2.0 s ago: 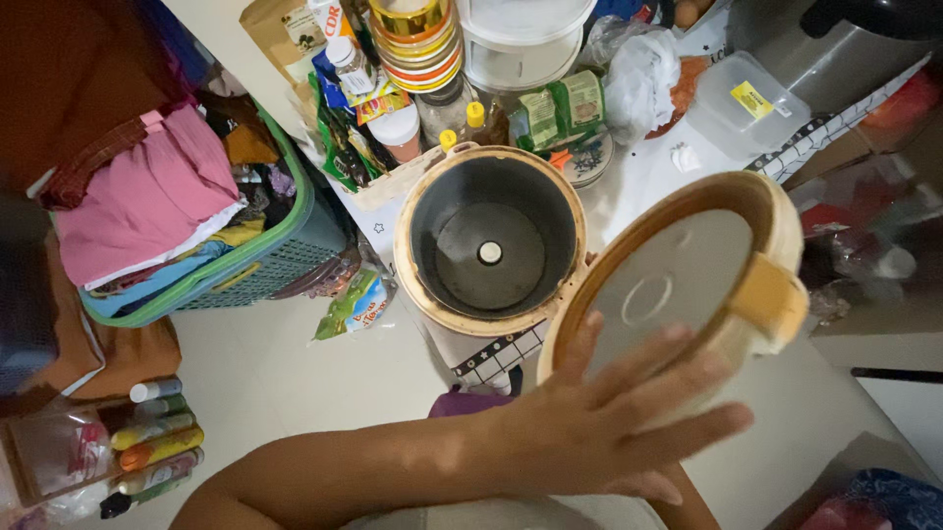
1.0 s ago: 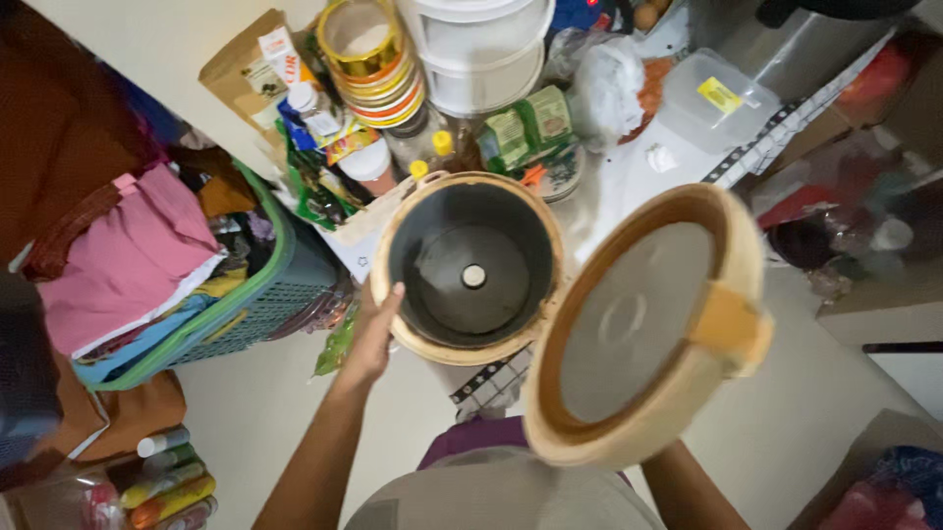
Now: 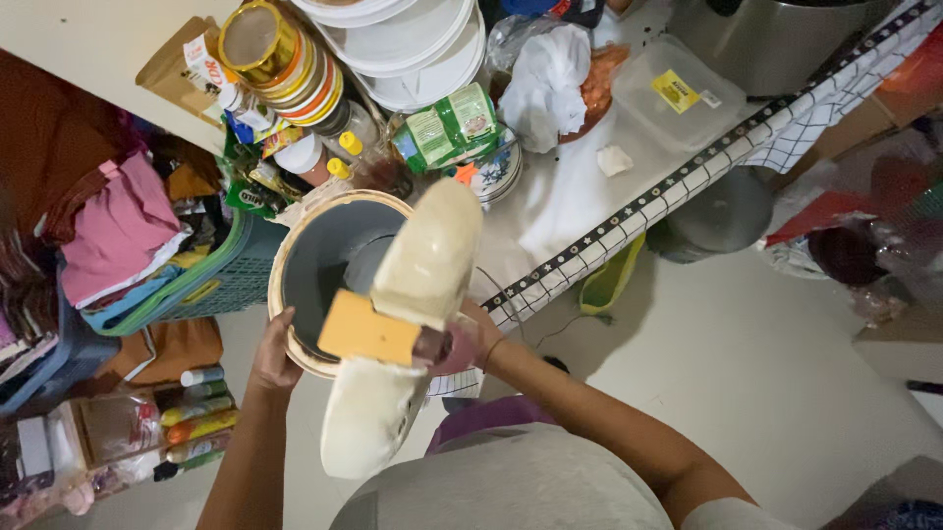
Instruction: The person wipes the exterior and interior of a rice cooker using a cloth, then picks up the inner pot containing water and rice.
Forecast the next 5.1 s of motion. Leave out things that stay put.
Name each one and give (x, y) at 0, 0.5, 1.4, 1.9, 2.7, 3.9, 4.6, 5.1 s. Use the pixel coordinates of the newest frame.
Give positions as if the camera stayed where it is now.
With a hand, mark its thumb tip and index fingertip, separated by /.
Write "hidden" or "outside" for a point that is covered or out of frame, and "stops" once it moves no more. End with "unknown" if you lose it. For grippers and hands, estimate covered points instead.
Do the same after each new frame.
cream and maroon rice cooker: (371, 294) (369, 267) (377, 265) (374, 259) (389, 242) (391, 240) (387, 239) (387, 223)
small white cloth: (613, 160) (613, 160) (613, 160) (613, 160) (613, 160) (613, 160) (557, 209) (596, 317)
left hand: (291, 311)/(307, 298) (312, 344)/(306, 324) (334, 348)/(318, 341) (328, 338)/(312, 334) (326, 326)/(331, 301) (330, 323)/(340, 297) (344, 330)/(333, 321) (371, 380)/(364, 386)
right hand: (413, 330)/(395, 310) (426, 279)/(406, 258) (446, 237)/(437, 234) (464, 246)/(464, 248) (458, 221)/(442, 215) (458, 229)/(444, 211) (559, 212)/(554, 211) (590, 309)/(590, 306)

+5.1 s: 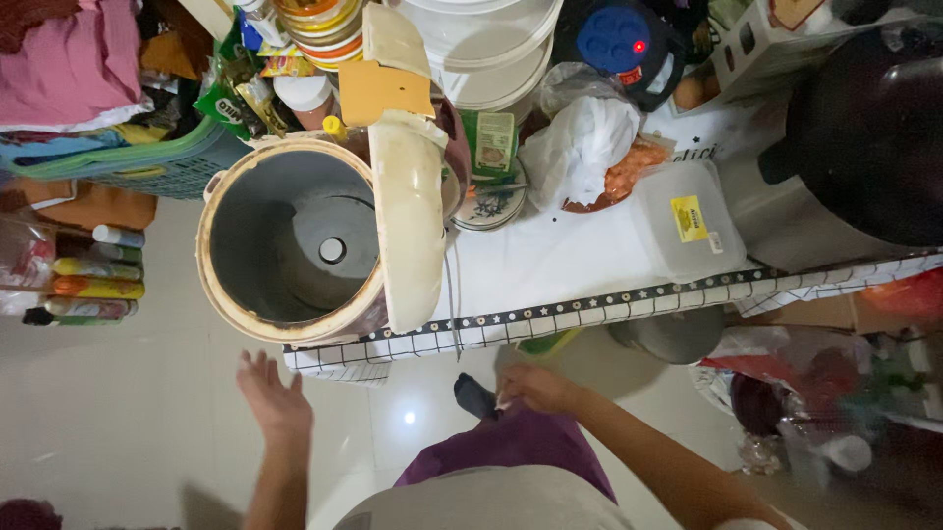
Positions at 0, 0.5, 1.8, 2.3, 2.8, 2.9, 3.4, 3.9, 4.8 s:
small white cloth: (504, 400) (546, 290) (654, 285) (621, 152) hidden hidden hidden hidden (737, 380)
clear plastic container with yellow label: (688, 221) (688, 221) (608, 302) (567, 351) (563, 330) (560, 325) (562, 329) (593, 317) (645, 255)
left hand: (248, 362)/(245, 357) (481, 387)/(472, 357) (597, 345)/(559, 313) (557, 396)/(522, 360) (552, 378)/(520, 343) (549, 376)/(518, 340) (551, 381)/(521, 345) (581, 363)/(547, 330) (641, 293)/(608, 276)
right hand: (504, 387)/(506, 382) (563, 295)/(555, 296) (691, 278)/(682, 268) (642, 151)/(638, 134) (637, 254)/(634, 259) (637, 320)/(630, 325) (611, 279)/(601, 275) (651, 241)/(639, 230) (762, 378)/(754, 362)

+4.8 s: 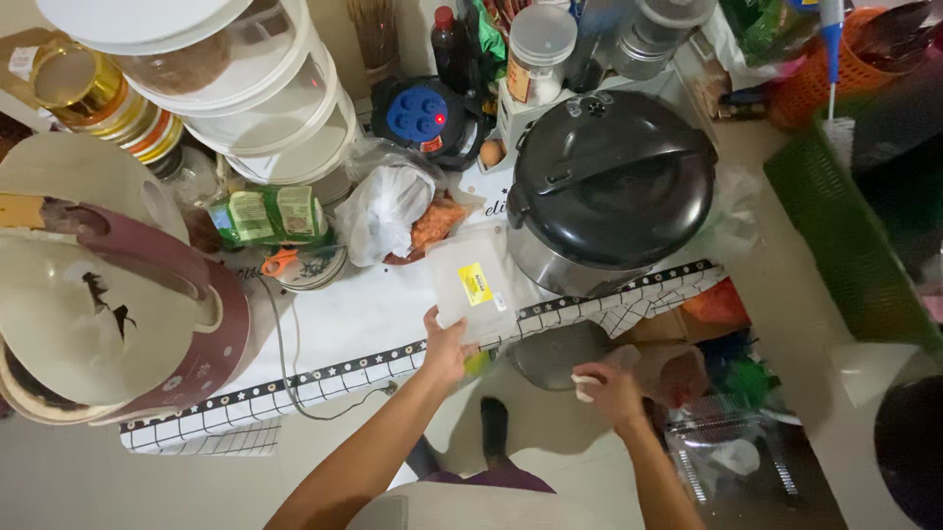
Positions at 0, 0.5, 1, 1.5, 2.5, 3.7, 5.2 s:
small white cloth: (585, 387) (680, 219) (572, 197) (598, 198) (654, 210) (641, 109) (551, 205)
clear plastic container with yellow label: (471, 284) (479, 261) stops
left hand: (466, 319)/(444, 307) (497, 306)/(489, 272) (532, 302)/(563, 243) (519, 299)/(566, 246) (543, 297)/(587, 243) (562, 291)/(594, 237) (563, 300)/(596, 237)
right hand: (578, 383)/(574, 369) (696, 239)/(701, 222) (586, 196)/(584, 192) (623, 195)/(617, 193) (685, 207)/(683, 217) (646, 100)/(646, 100) (551, 206)/(547, 206)

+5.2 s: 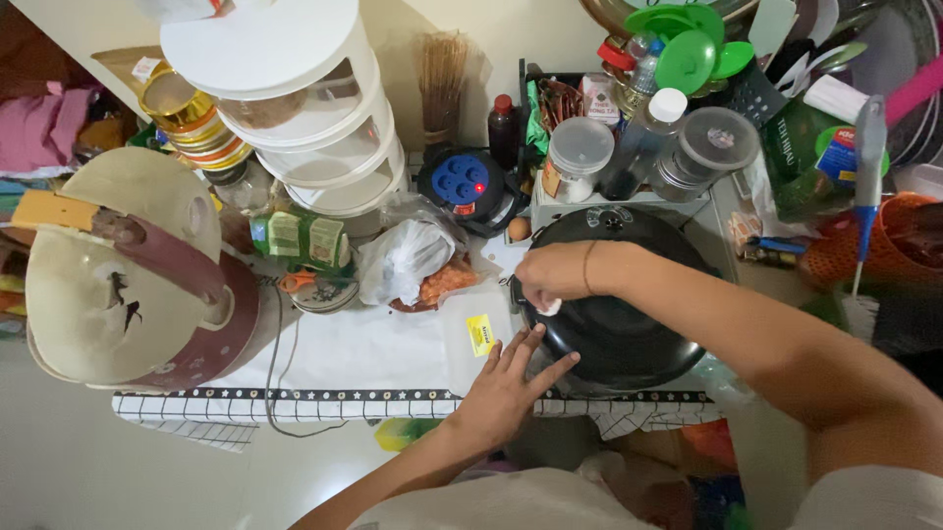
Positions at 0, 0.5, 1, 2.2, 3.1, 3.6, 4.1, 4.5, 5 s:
small white cloth: (547, 305) (569, 281) (603, 243) (690, 243) (704, 287) (704, 264) (705, 309) (687, 346) (671, 367)
left hand: (530, 404)/(574, 355) (526, 399)/(572, 354) (526, 402)/(570, 353) (528, 397)/(572, 352) (520, 398)/(567, 357) (523, 393)/(567, 354) stops
right hand: (546, 307)/(543, 305) (575, 283)/(568, 284) (603, 246)/(600, 242) (700, 242)/(695, 235) (712, 294)/(714, 289) (713, 263)/(717, 262) (713, 314)/(709, 313) (688, 356)/(690, 353) (659, 374)/(672, 373)

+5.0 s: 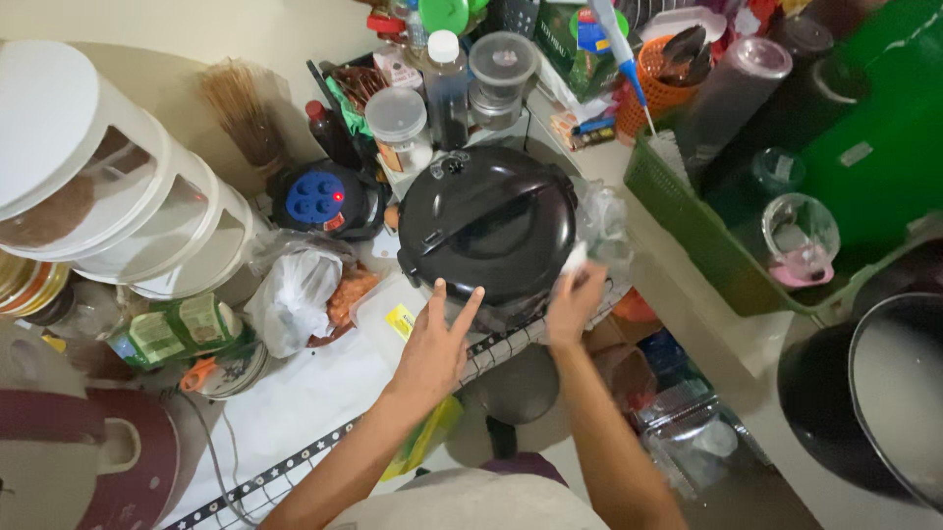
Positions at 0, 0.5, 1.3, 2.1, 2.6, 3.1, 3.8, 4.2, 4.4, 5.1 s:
small white cloth: (575, 261) (561, 290) (554, 291) (470, 245) (464, 255) (434, 284) (456, 335) (454, 334) (412, 299) (478, 329)
left hand: (460, 345)/(478, 290) (455, 349)/(479, 293) (442, 341)/(458, 285) (442, 303)/(399, 239) (441, 302)/(400, 243) (419, 296)/(400, 242) (411, 299)/(397, 251) (420, 400)/(421, 351) (398, 400)/(416, 362) (426, 395)/(417, 357)
right hand: (569, 271)/(578, 265) (558, 295)/(561, 293) (548, 296)/(558, 287) (478, 237)/(476, 242) (472, 259)/(465, 257) (445, 295)/(438, 285) (480, 360)/(477, 348) (475, 357)/(467, 344) (433, 332)/(424, 317) (505, 347)/(499, 340)

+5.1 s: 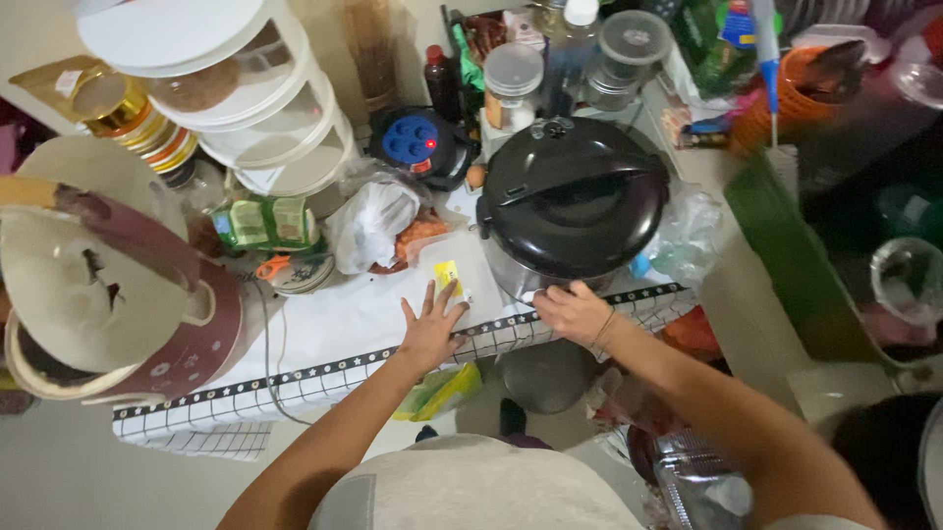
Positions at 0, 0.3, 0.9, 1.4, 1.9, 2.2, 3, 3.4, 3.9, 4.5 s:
small white cloth: (532, 297) (548, 305) (622, 267) (566, 312) (521, 305) (582, 294) (535, 301) (518, 306) (593, 315) (599, 295)
left hand: (464, 344)/(466, 307) (489, 329)/(477, 269) (535, 315)/(546, 244) (533, 314)/(546, 241) (527, 318)/(547, 243) (526, 317)/(548, 243) (462, 404)/(479, 376) (431, 412)/(444, 387) (472, 388)/(483, 369) (565, 382)/(577, 363)
right hand: (553, 322)/(549, 313) (555, 316)/(549, 309) (624, 270)/(626, 265) (574, 296)/(568, 299) (521, 280)/(517, 276) (588, 296)/(588, 294) (532, 300)/(537, 303) (514, 304)/(519, 301) (589, 311)/(600, 298) (602, 295)/(605, 289)

